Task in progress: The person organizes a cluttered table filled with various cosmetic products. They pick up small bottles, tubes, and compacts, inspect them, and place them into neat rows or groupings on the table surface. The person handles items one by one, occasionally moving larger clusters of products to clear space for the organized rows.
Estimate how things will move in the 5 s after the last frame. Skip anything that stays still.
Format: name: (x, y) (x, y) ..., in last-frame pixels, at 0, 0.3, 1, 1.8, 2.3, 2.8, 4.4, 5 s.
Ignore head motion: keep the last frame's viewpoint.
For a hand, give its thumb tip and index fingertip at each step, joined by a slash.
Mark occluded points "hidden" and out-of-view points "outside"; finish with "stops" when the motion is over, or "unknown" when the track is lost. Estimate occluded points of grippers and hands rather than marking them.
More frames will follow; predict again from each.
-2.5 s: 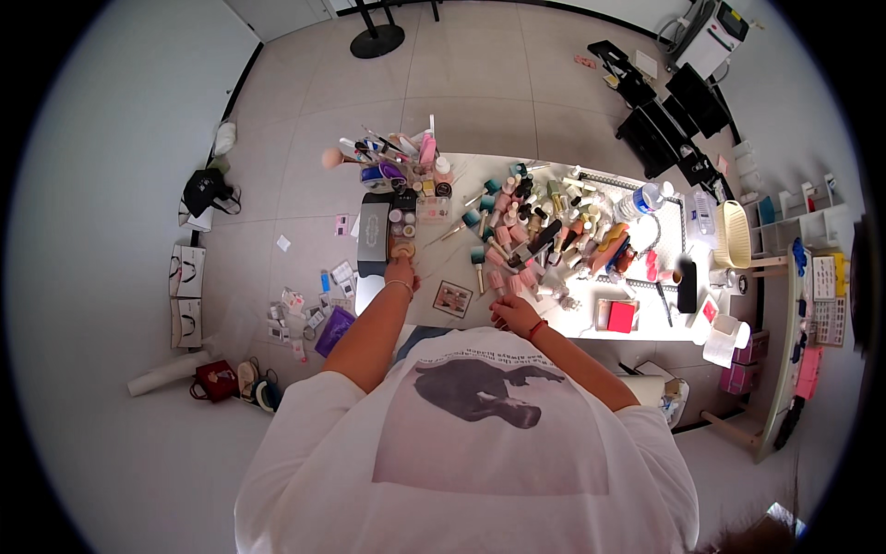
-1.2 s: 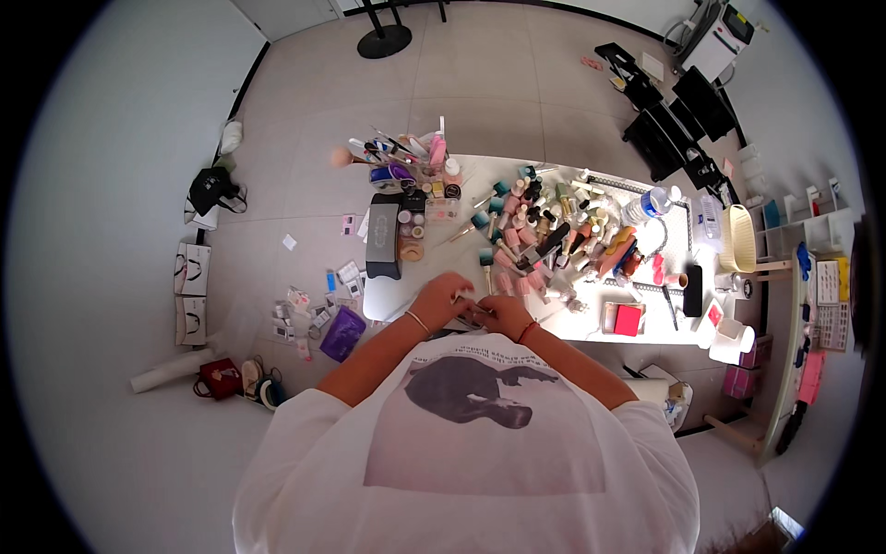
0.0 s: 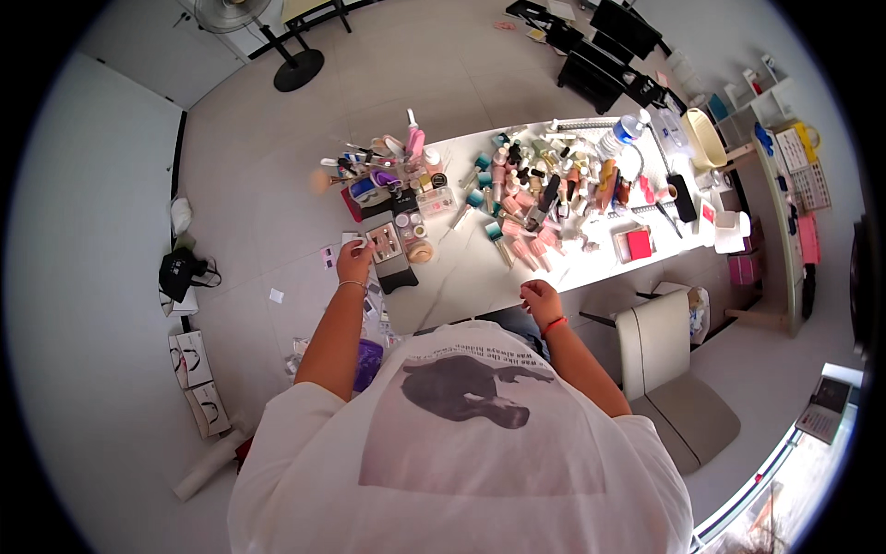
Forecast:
teal nail polish bottle: (500, 140) (500, 140) (500, 140) (500, 140) (500, 140) (497, 148) (467, 159) (467, 164)
teal nail polish bottle: (473, 201) (473, 201) (473, 201) (468, 207) (464, 227) hidden (466, 226) hidden
left hand: (370, 244)/(361, 243) (414, 263)/(415, 250) (503, 282)/(509, 271) (453, 237)/(444, 234) (460, 257)/(450, 260) (460, 201)/(460, 198) (468, 165)/(460, 166) (473, 189)/(454, 179)
right hand: (522, 288)/(521, 287) (543, 279)/(550, 263) (555, 292)/(537, 267) (541, 265)/(535, 258) (551, 181)/(549, 178) (520, 140)/(514, 139) (464, 155)/(459, 156) (478, 161)/(469, 157)

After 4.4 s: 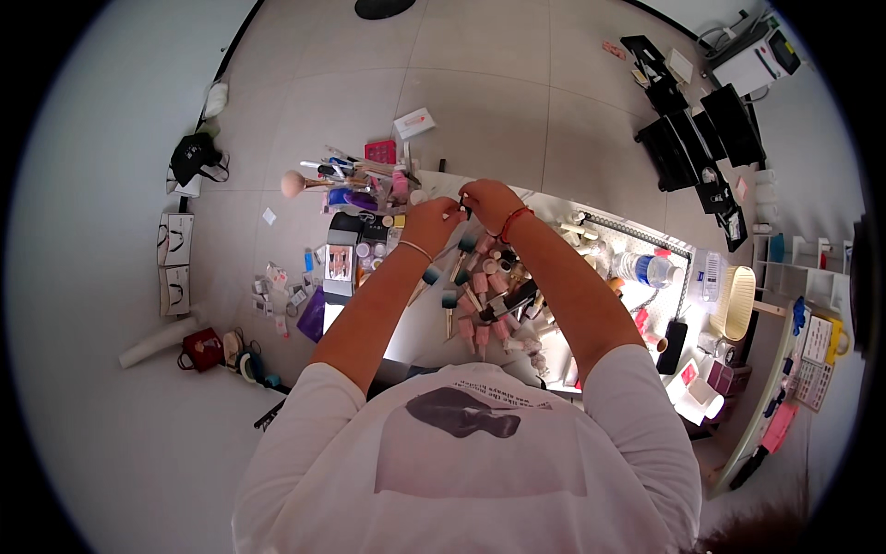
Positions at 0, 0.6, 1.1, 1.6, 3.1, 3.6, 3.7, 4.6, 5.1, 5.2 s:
teal nail polish bottle: (467, 245) (467, 245) (467, 245) (467, 245) (467, 245) (463, 245) (464, 242) (458, 221) stops
left hand: (463, 214)/(457, 210) (464, 233)/(454, 211) (465, 231)/(457, 208) (462, 230)/(458, 207) (436, 290)/(426, 277) (422, 297)/(414, 292) stops
right hand: (467, 199)/(464, 195) (483, 208)/(478, 197) (478, 213)/(473, 201) (476, 214)/(473, 202) (466, 298)/(459, 289) (467, 274)/(465, 270) (473, 259)/(471, 253) (483, 218)/(472, 211) stops

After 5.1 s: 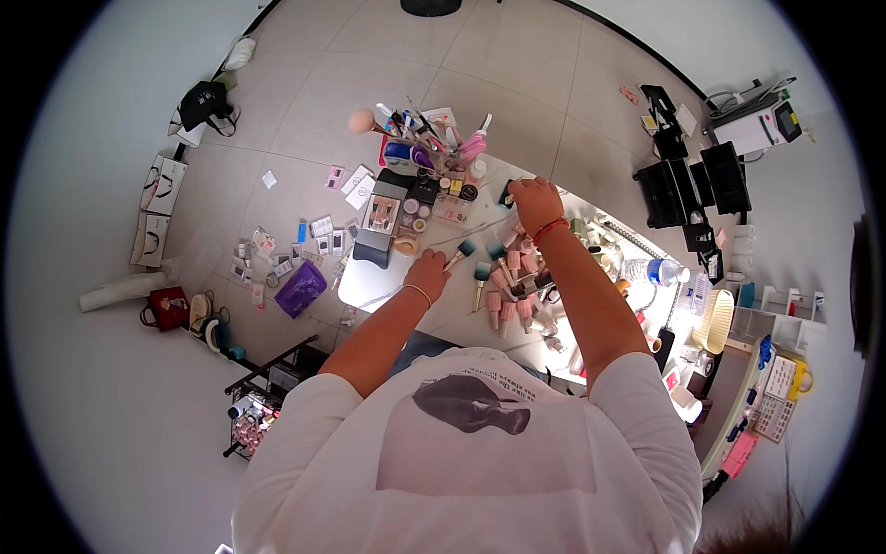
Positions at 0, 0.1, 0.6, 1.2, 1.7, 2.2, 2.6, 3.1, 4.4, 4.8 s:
teal nail polish bottle: (465, 249) (465, 249) (465, 249) (460, 250) (499, 261) (497, 278) (496, 253) (502, 208) stops
left hand: (447, 276)/(441, 263) (447, 276)/(441, 263) (448, 274)/(441, 263) (456, 243)/(452, 236) (472, 225)/(465, 235) (504, 289)/(488, 279) (478, 278)/(477, 270) (450, 291)/(450, 286) (485, 182)/(488, 188) (482, 181)/(494, 188)
right hand: (522, 199)/(514, 194) (521, 199)/(513, 194) (521, 198)/(514, 191) (501, 277)/(502, 271) (495, 283)/(503, 257) (491, 295)/(496, 277) (507, 259)/(513, 252) (506, 209)/(511, 204) (539, 189)/(516, 196) (529, 184)/(505, 194)

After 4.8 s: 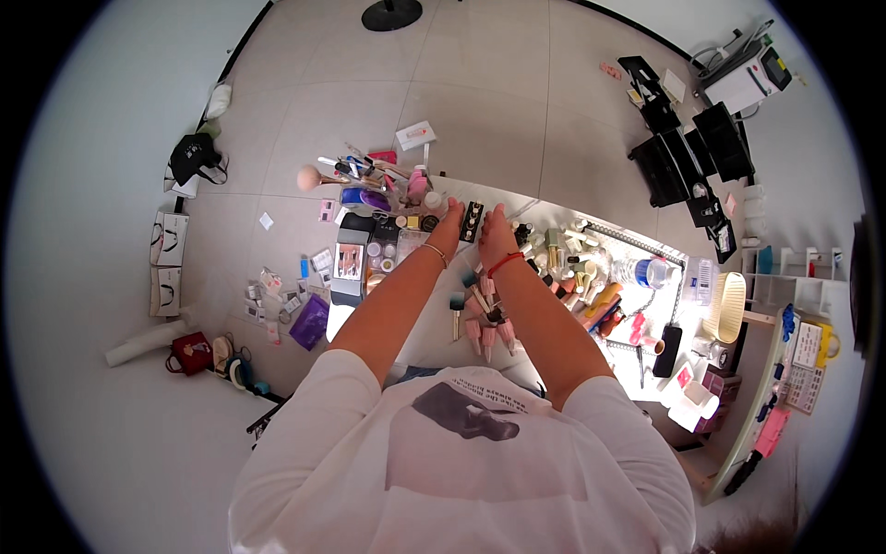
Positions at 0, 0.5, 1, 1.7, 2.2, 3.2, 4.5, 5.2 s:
teal nail polish bottle: (471, 281) (471, 281) (471, 281) (471, 281) (471, 281) (471, 281) (468, 270) (472, 246)
left hand: (455, 202)/(470, 206) (466, 206)/(479, 207) (453, 199)/(477, 207) (458, 200)/(478, 207) (459, 202)/(479, 209) (453, 237)/(460, 229) (438, 305)/(429, 306) (435, 303)/(426, 299)
right hand: (498, 200)/(481, 211) (497, 203)/(474, 208) (496, 202)/(472, 210) (495, 205)/(471, 208) (495, 205)/(474, 209) (502, 239)/(482, 243) (478, 265)/(481, 262) (474, 243)/(486, 240)

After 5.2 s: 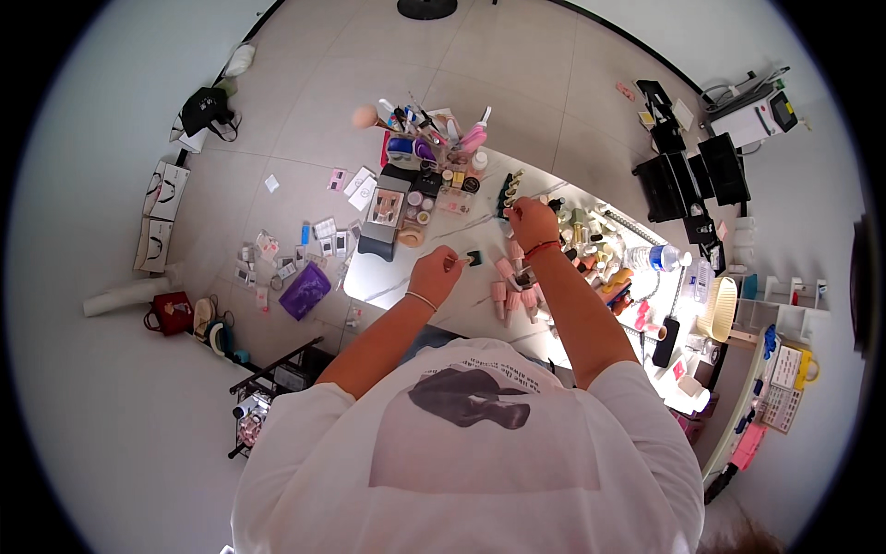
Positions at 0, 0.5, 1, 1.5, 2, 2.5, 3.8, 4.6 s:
teal nail polish bottle: (472, 259) (474, 253) (499, 226) stops
left hand: (462, 264)/(453, 260) (474, 260)/(463, 259) (503, 229)/(490, 230) (485, 209)/(483, 218) (477, 222)/(478, 222) (479, 220)/(481, 223) (485, 186)/(492, 196) (488, 176)/(495, 185)
right hand: (505, 211)/(515, 211) (503, 208)/(512, 208) (527, 221)/(531, 230) (538, 232)/(519, 233) (515, 221)/(498, 230) (519, 222)/(502, 229) unknown

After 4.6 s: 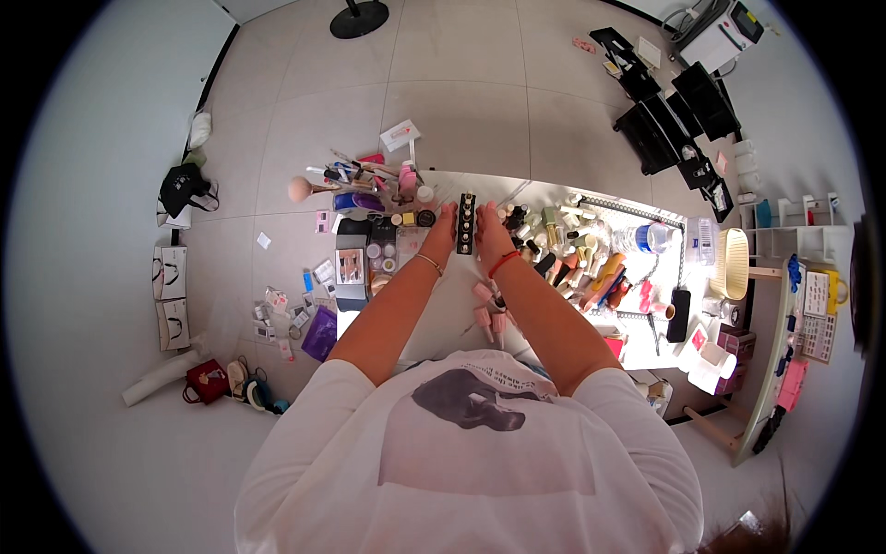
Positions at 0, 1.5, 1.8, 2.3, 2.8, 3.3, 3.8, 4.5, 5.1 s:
pink nail polish bottle: (482, 319) (482, 319) (482, 319) (482, 319) (485, 319) (483, 322) (475, 322) (464, 321) (467, 271)
left hand: (443, 200)/(459, 202) (444, 197)/(461, 197) (445, 196)/(461, 196) (456, 290)/(456, 278) (482, 318)/(477, 303) (476, 322)/(478, 301) (470, 335)/(477, 331) (462, 299)/(462, 292) (464, 260)/(459, 254)
right hand: (491, 198)/(473, 207) (487, 194)/(469, 198) (487, 194)/(468, 199) (557, 249)/(543, 241) (566, 305)/(569, 298) (496, 348)/(495, 338) (499, 353)/(496, 341) (513, 335)/(509, 330) (509, 334)/(508, 329)

